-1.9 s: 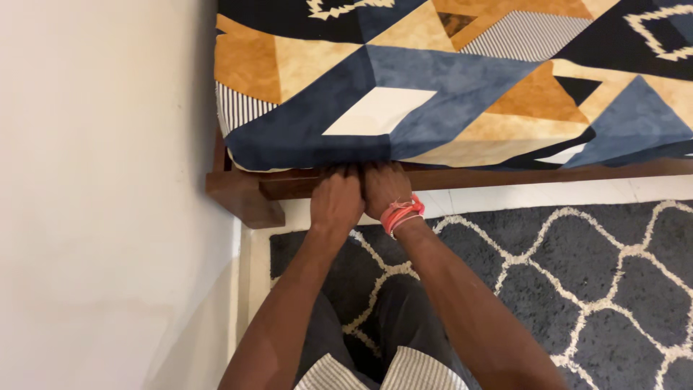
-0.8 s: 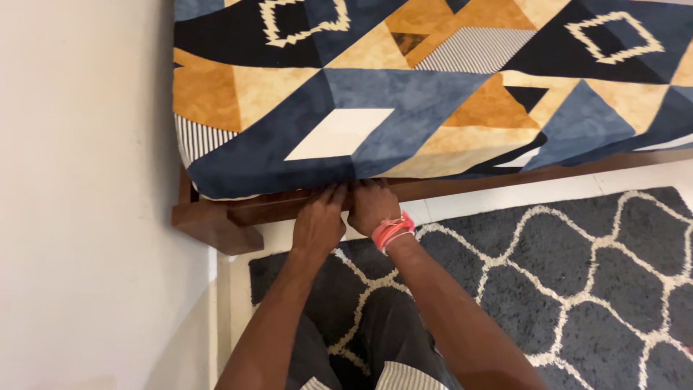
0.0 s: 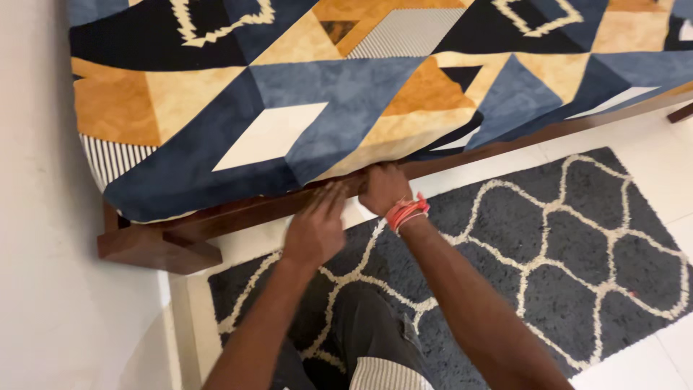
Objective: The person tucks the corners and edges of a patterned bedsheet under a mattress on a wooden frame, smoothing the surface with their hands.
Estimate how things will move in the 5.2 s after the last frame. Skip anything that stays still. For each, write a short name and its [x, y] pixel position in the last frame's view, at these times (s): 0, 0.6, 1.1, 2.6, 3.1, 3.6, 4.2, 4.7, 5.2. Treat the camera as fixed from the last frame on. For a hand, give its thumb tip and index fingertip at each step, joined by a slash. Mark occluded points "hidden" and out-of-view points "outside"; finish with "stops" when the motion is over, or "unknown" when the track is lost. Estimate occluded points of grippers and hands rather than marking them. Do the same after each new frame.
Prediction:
geometric patterned bedsheet: [363, 82] [350, 94] [358, 94] [374, 69] [381, 56] [386, 52] [368, 59] [371, 54] [385, 58]
left hand: [335, 216]/[339, 187] [358, 188]/[352, 182] [356, 193]/[353, 183] [321, 191]/[309, 181] [329, 178]/[310, 191] [318, 194]/[306, 175] [273, 212]/[266, 191] [291, 202]/[269, 185] [290, 229]/[274, 200]
right hand: [365, 186]/[363, 170] [400, 185]/[392, 177] [414, 168]/[408, 162] [410, 165]/[402, 151] [395, 166]/[396, 149] [343, 204]/[325, 172] [317, 202]/[316, 183] [333, 198]/[322, 184] [327, 209]/[319, 179]

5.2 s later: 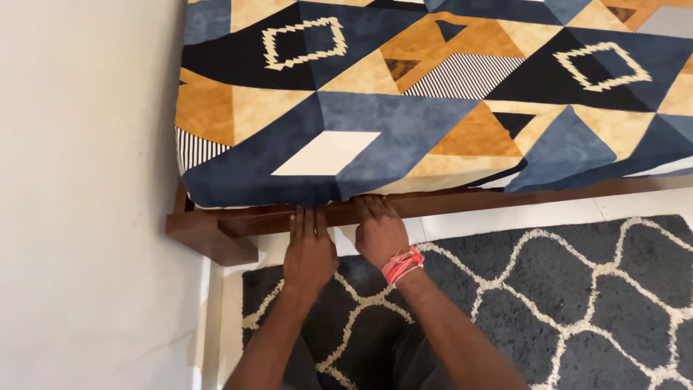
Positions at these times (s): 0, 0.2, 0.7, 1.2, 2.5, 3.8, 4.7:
geometric patterned bedsheet: [439, 95] [438, 97] [470, 94] [439, 107] [477, 107] [489, 111] [521, 79]
left hand: [326, 239]/[316, 209] [337, 250]/[331, 225] [354, 231]/[344, 202] [486, 221]/[488, 190] [501, 225]/[487, 205] [555, 211]/[539, 200] [551, 216]/[537, 189]
right hand: [363, 225]/[360, 197] [358, 225]/[356, 195] [429, 225]/[419, 210] [518, 207]/[518, 184] [566, 214]/[559, 196] [536, 206]/[528, 202] [585, 208]/[583, 177]

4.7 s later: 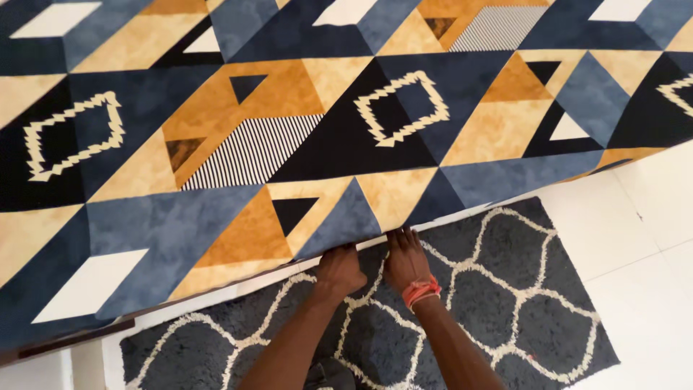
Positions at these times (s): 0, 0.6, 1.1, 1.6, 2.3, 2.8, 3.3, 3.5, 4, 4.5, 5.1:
geometric patterned bedsheet: [325, 132] [334, 137] [335, 129] [339, 127] [377, 135] [362, 139] [350, 129] [352, 124] [369, 110] [391, 115] [382, 69]
left hand: [358, 273]/[352, 242] [385, 262]/[383, 240] [393, 264]/[386, 243] [406, 263]/[397, 252] [438, 249]/[421, 219] [434, 246]/[422, 223] [431, 250]/[427, 231] [453, 244]/[448, 231] [451, 192]/[433, 159] stops
right hand: [392, 257]/[391, 226] [395, 244]/[398, 230] [445, 238]/[443, 220] [448, 230]/[438, 211] [440, 243]/[435, 211] [441, 235]/[437, 212] [430, 227]/[431, 221] [427, 225]/[425, 215] [445, 230]/[437, 211] [456, 174]/[462, 149] [493, 180]/[503, 150]

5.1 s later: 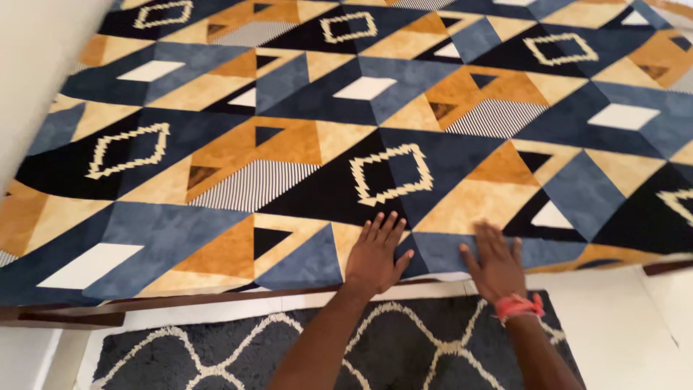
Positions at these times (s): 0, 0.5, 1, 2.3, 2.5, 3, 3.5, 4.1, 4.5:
geometric patterned bedsheet: [368, 135] [365, 87] [368, 86] [405, 181] [403, 188] [388, 197] [364, 202] [365, 226] [383, 227]
left hand: [411, 252]/[401, 218] [414, 254]/[403, 220] [413, 255]/[402, 221] [411, 255]/[402, 221] [412, 255]/[403, 221] [415, 256]/[405, 223] [412, 253]/[401, 218] [412, 248]/[402, 216] [435, 317]/[437, 279]
right hand: [464, 252]/[479, 225] [483, 244]/[499, 218] [515, 241]/[529, 214] [512, 238]/[525, 214] [491, 240]/[500, 215] [514, 235]/[528, 211] [488, 288]/[467, 285] [481, 266]/[456, 255] [481, 273]/[471, 270]

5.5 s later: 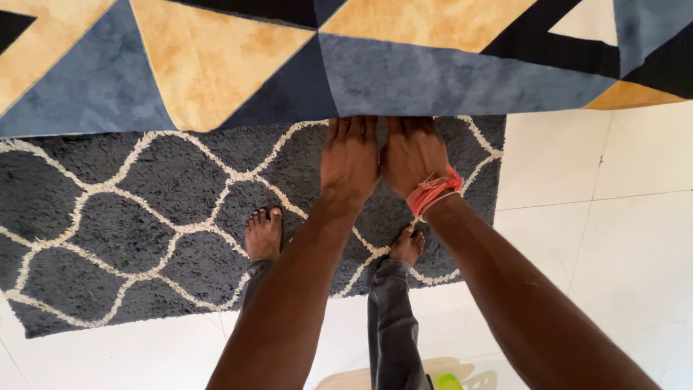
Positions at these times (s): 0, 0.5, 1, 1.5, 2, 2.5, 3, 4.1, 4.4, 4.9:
geometric patterned bedsheet: [341, 60] [345, 65] [349, 62] [355, 71] [359, 73] [371, 70] [386, 71] [421, 52] [428, 52] [449, 55]
left hand: [371, 148]/[366, 110] [378, 136]/[371, 127] [395, 152]/[392, 115] [408, 140]/[405, 144] [414, 148]/[416, 113] [418, 134]/[418, 97] [410, 143]/[411, 130] [486, 134]/[483, 131] [479, 142]/[487, 96] [493, 140]/[488, 133]
right hand: [387, 143]/[389, 108] [431, 148]/[431, 102] [419, 150]/[427, 107] [431, 151]/[448, 104] [431, 154]/[446, 106] [449, 130]/[448, 105] [503, 146]/[508, 110] [492, 133]/[500, 92] [504, 136]/[506, 93] [549, 145]/[558, 101]

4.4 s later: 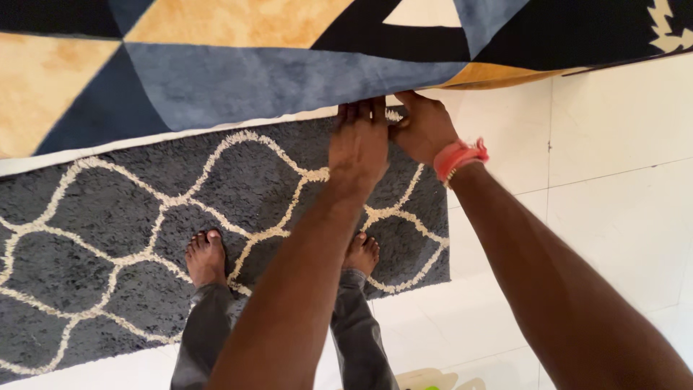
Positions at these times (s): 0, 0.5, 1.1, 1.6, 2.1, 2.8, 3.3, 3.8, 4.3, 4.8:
geometric patterned bedsheet: [298, 52] [317, 52] [332, 59] [351, 58] [383, 58] [428, 41] [437, 45] [444, 47] [463, 40] [500, 40]
left hand: [375, 137]/[371, 90] [385, 133]/[382, 127] [413, 127]/[418, 74] [428, 126]/[422, 104] [461, 109]/[461, 81] [472, 107]/[464, 81] [476, 122]/[471, 69] [472, 115]/[470, 104] [485, 121]/[495, 74] [494, 96]/[491, 97]
right hand: [394, 128]/[389, 84] [441, 132]/[438, 87] [435, 113]/[437, 83] [487, 121]/[490, 78] [476, 109]/[485, 70] [531, 113]/[543, 66] [517, 103]/[543, 61] [515, 104]/[520, 61] [518, 107]/[516, 64] [510, 83]/[507, 74]

